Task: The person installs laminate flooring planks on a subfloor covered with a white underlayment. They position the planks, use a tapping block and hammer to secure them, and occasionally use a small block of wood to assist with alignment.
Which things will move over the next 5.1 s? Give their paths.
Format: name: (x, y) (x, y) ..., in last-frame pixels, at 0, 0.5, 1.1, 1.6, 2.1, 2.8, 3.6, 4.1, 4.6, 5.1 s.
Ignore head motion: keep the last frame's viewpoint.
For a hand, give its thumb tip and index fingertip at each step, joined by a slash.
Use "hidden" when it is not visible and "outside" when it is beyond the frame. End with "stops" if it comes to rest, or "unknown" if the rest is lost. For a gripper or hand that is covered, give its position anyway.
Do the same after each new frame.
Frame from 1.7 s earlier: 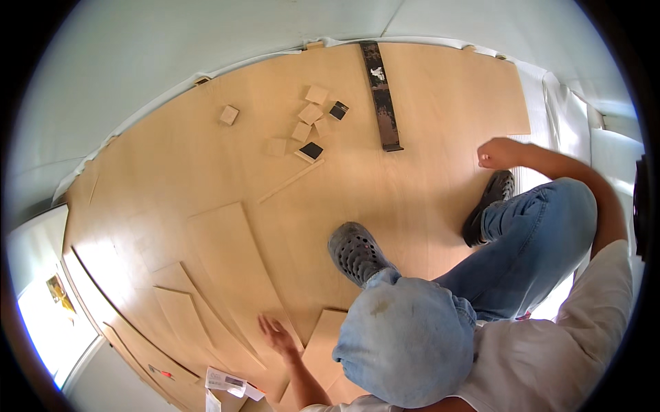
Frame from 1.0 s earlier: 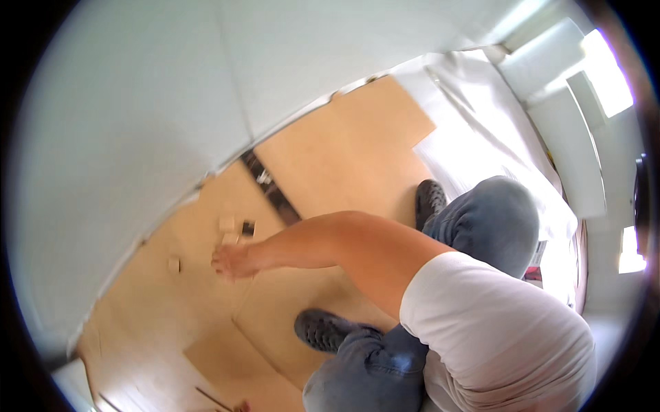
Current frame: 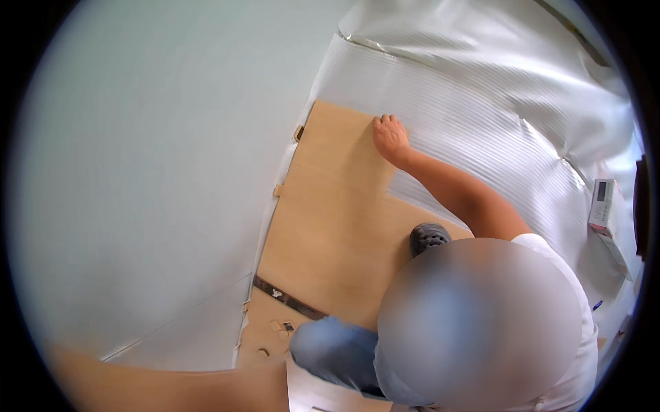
long light-wood laminate plank: (180, 391) (200, 384) (173, 317) (380, 119) (423, 143) (441, 170) (436, 175) (437, 182) (434, 176) (428, 169)
short light-wood laminate plank: (345, 149) (348, 144) (382, 96) (404, 97) (434, 100) stops
small wooden spacer block with black face: (299, 133) (299, 133) (299, 133) (299, 133) (299, 133) (299, 133) (299, 133) (318, 166) (318, 172) (312, 182)
left hand: outside outside (168, 361)/(172, 321) (377, 165)/(374, 162) (416, 172)/(414, 175) (426, 202)/(427, 211) (375, 183)/(373, 183) (324, 168)/(320, 157) (328, 171)/(324, 164) (312, 184)/(310, 176)
right hand: (380, 128)/(380, 124) (374, 113)/(378, 117) (401, 70)/(408, 79) (475, 63)/(468, 81) (466, 138)/(485, 142) (451, 149)/(462, 151) (459, 160)/(469, 163) (459, 165)/(470, 168) (459, 163)/(471, 168) (463, 166)/(475, 170)

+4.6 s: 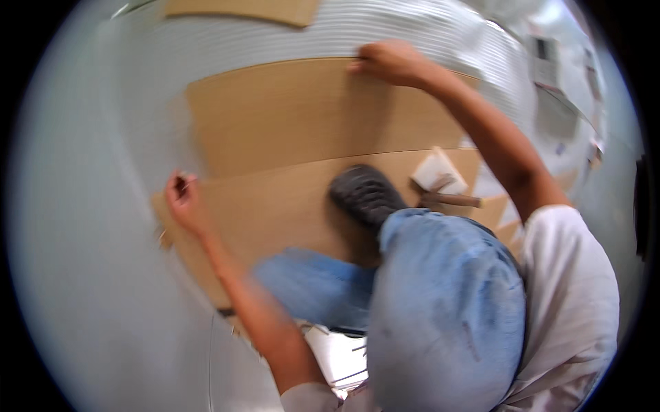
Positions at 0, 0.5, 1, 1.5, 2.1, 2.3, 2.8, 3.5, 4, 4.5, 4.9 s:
long light-wood laminate plank: (325, 111) (322, 111) (266, 117) (288, 117) (252, 119) (252, 118) (267, 121) (262, 118) (275, 116) (273, 118) (271, 122)
small wooden spacer block with black face: (180, 186) (180, 201) (179, 208) (157, 202) (159, 202) (160, 202) (156, 204) hidden hidden hidden hidden
left hand: (189, 177)/(180, 171) (183, 203)/(177, 194) (174, 202)/(175, 197) (170, 189)/(154, 198) (166, 190)/(153, 196) (165, 188)/(152, 194) (159, 189)/(148, 197) (212, 112)/(203, 89) (235, 92)/(235, 67) (242, 95)/(239, 71) (247, 92)/(242, 67)
right hand: (353, 69)/(373, 68) (363, 74)/(382, 72) (274, 72)/(302, 67) (325, 78)/(338, 64) (346, 71)/(360, 63) (345, 71)/(359, 63) (334, 76)/(351, 65) (345, 69)/(351, 51) (375, 73)/(378, 62) (369, 76)/(368, 57) (369, 74)/(370, 56)

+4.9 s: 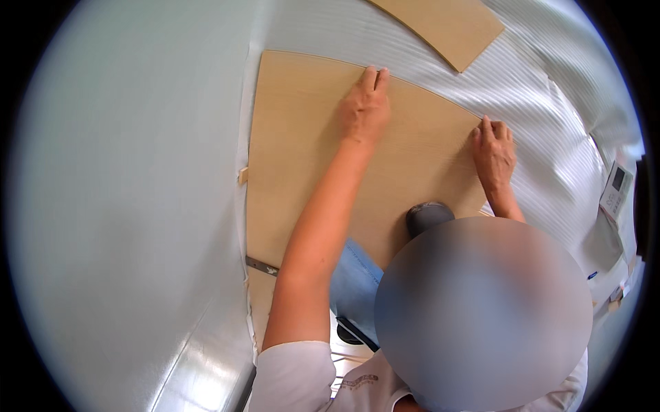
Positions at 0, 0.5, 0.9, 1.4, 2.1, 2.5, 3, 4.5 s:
short light-wood laminate plank: (443, 23) (443, 23) (443, 23) (443, 23) (443, 23) (443, 23) (443, 23) (384, 15)
small wooden spacer block with black face: hidden hidden (290, 130) (254, 96) stops
small wooden spacer block with black face: hidden hidden hidden (467, 146) (467, 146) (467, 146) (467, 146) (283, 54)
left hand: (378, 95)/(383, 72) (372, 92)/(369, 71) (282, 124)/(284, 119) (252, 104)/(249, 98) (256, 112)/(254, 101) (343, 137)/(320, 114) (378, 167)/(359, 140) (285, 60)/(281, 62)
right hand: (478, 132)/(485, 118) (482, 134)/(487, 116) (450, 139)/(446, 120) (377, 107)/(365, 92) (383, 110)/(370, 93) (378, 103)/(371, 89) (479, 50)/(478, 38) outside

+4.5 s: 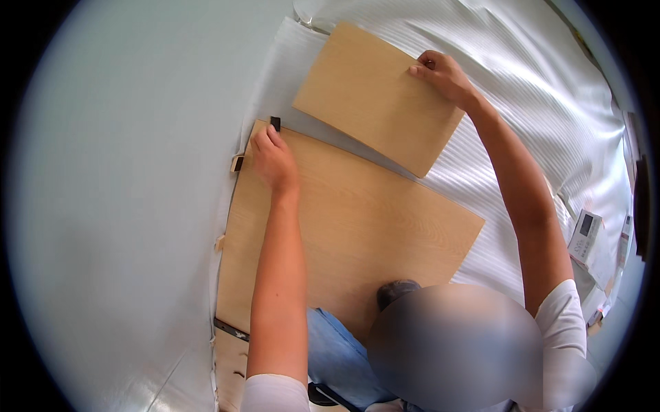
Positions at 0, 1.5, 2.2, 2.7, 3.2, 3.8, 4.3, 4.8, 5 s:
short light-wood laminate plank: (379, 98) (345, 96) (342, 99) (341, 97) (341, 101) stops
small wooden spacer block with black face: (275, 124) (255, 117) (256, 116) (258, 116) (254, 119) (265, 100) (273, 73) (287, 67) (282, 67)
left hand: (276, 129)/(271, 130) (256, 128)/(254, 130) (258, 127)/(254, 128) (258, 128)/(254, 128) (256, 129)/(253, 131) (266, 113)/(260, 115) (265, 86)/(260, 93) (280, 72)/(273, 80) (273, 72)/(264, 80)
right hand: (410, 69)/(417, 68) (366, 64)/(382, 57) (357, 69)/(377, 61) (354, 71)/(359, 52) (351, 72)/(354, 55) (342, 77)/(350, 61) (339, 78)/(351, 64) stops

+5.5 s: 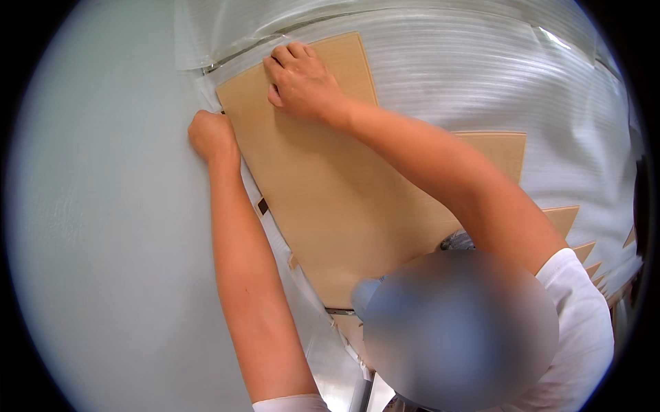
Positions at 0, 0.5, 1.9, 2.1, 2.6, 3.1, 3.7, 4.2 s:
claw hammer with wooden handle: hidden hidden hidden hidden (530, 259) (533, 248) (516, 166) (475, 137)
white tapping block: hidden hidden hidden hidden (528, 232) (528, 232) (475, 125) (433, 105)
left hand: (217, 119)/(214, 128) (220, 117)/(219, 135) (242, 127)/(238, 130) (304, 157)/(284, 140) (302, 163)/(289, 146) (367, 197)/(339, 184) (430, 173)/(417, 151) (446, 170)/(434, 149)
right hand: (276, 87)/(272, 63) (267, 86)/(269, 66) (273, 86)/(272, 69) (272, 81)/(265, 64) (527, 184)/(523, 160) (528, 249)/(538, 238) (511, 146)/(517, 136) (479, 118)/(485, 108)

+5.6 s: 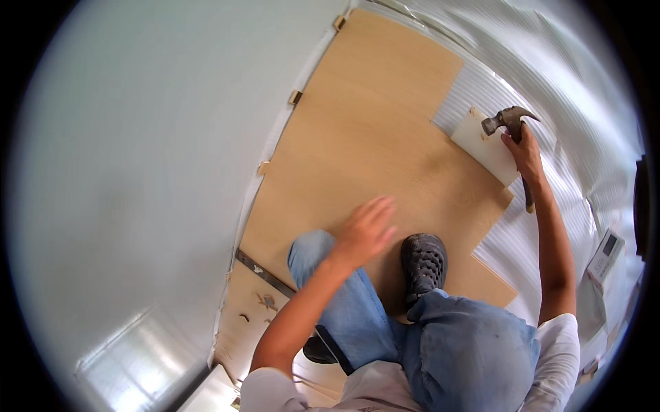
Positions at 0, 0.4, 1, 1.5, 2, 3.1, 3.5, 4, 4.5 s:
claw hammer with wooden handle: (518, 142) (450, 202) (406, 227) (198, 335) outside outside outside hidden hidden
white tapping block: (487, 146) (429, 218) (421, 239) (234, 326) outside outside hidden hidden hidden
left hand: (392, 232)/(393, 208) (292, 352)/(279, 336) outside/(284, 411) outside/(329, 410) outside unknown
right hand: (504, 135)/(514, 136) (444, 193)/(455, 187) (428, 213)/(434, 187) (215, 308)/(218, 287) outside outside outside outside outside

